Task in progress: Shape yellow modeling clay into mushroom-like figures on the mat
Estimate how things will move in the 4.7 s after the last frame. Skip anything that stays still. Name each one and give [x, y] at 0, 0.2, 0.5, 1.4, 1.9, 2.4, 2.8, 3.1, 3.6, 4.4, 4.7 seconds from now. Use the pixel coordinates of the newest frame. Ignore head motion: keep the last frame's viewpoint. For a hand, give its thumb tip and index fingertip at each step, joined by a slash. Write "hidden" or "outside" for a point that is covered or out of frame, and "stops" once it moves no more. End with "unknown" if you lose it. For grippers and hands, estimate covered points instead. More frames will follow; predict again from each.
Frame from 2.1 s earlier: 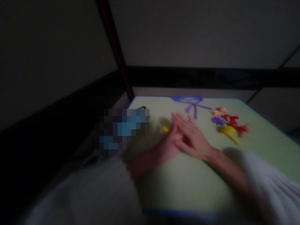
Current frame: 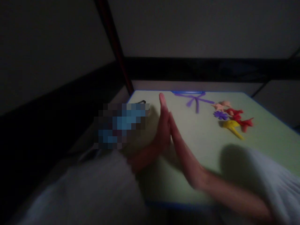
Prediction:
right hand: [180, 137]/[176, 108] [203, 110]/[193, 100] [199, 111]/[182, 104] [179, 137]/[177, 111] [178, 137]/[177, 114] [178, 137]/[177, 117] [178, 137]/[177, 121] [183, 127]/[181, 120] [183, 126]/[182, 123] [184, 121]/[183, 124] [185, 120]/[184, 120]

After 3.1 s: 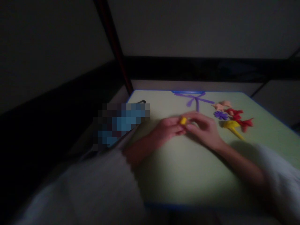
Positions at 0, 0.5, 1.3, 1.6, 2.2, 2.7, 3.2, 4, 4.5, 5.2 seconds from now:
left hand: [189, 128]/[190, 124] [183, 123]/[182, 124] [178, 118]/[176, 127] [178, 120]/[178, 121] [185, 124]/[182, 128] [182, 124]/[181, 126] [177, 119]/[178, 122] [175, 115]/[172, 127] [173, 115]/[173, 124] [180, 124]/[180, 123]
right hand: [184, 128]/[182, 120] [184, 126]/[183, 123] [185, 121]/[184, 125] [186, 120]/[185, 120] [184, 126]/[182, 126] [183, 124]/[183, 125] [186, 121]/[183, 120] [187, 118]/[187, 129] [186, 119]/[183, 122] [181, 125]/[180, 124]

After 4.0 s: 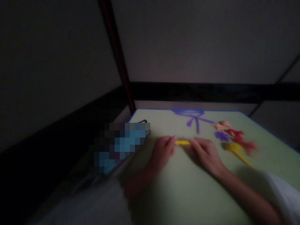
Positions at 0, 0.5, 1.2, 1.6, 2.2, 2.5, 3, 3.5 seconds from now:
left hand: [176, 137]/[174, 150] [174, 137]/[175, 146] [182, 146]/[182, 145] [184, 148]/[181, 144] [180, 143]/[179, 142] [182, 147]/[182, 146] [180, 144]/[180, 142] [178, 141]/[177, 141]
right hand: [189, 140]/[189, 152] [187, 142]/[185, 144] [183, 148]/[182, 147] [183, 150]/[181, 150] [185, 144]/[184, 142] [184, 145]/[184, 147] [185, 143]/[184, 145] [188, 141]/[186, 144]

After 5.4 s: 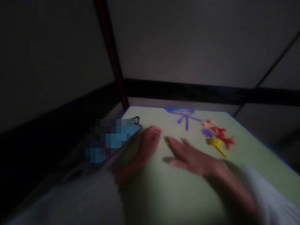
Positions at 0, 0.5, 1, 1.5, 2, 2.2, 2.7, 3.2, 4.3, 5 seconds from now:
larger piece of yellow modeling clay: [169, 143] [173, 139] [176, 139] [174, 142] [176, 141] [175, 141] [172, 136] [173, 134] [175, 143] [174, 139]
right hand: [170, 158]/[169, 136] [177, 140]/[176, 142] [176, 140]/[174, 140] [174, 144]/[171, 143] [173, 145]/[171, 145] [174, 143]/[172, 145] [178, 137]/[176, 141] [180, 136]/[178, 139] [174, 145]/[172, 145] [174, 142]/[173, 142]

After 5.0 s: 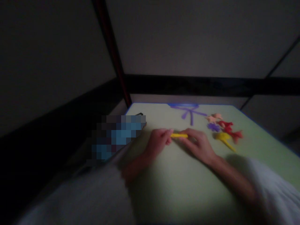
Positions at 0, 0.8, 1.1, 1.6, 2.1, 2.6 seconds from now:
larger piece of yellow modeling clay: [178, 136] [176, 131] [177, 129] [177, 127] [178, 128] [179, 132]
left hand: [172, 131]/[170, 142] [170, 130]/[171, 133] [169, 129]/[170, 134] [170, 130]/[172, 129] [170, 130]/[172, 130] [163, 137]/[163, 130]
right hand: [179, 138]/[177, 139] [182, 132]/[181, 132] [185, 129]/[183, 135] [185, 130]/[183, 129] [184, 131]/[184, 128] [184, 134]/[184, 131]

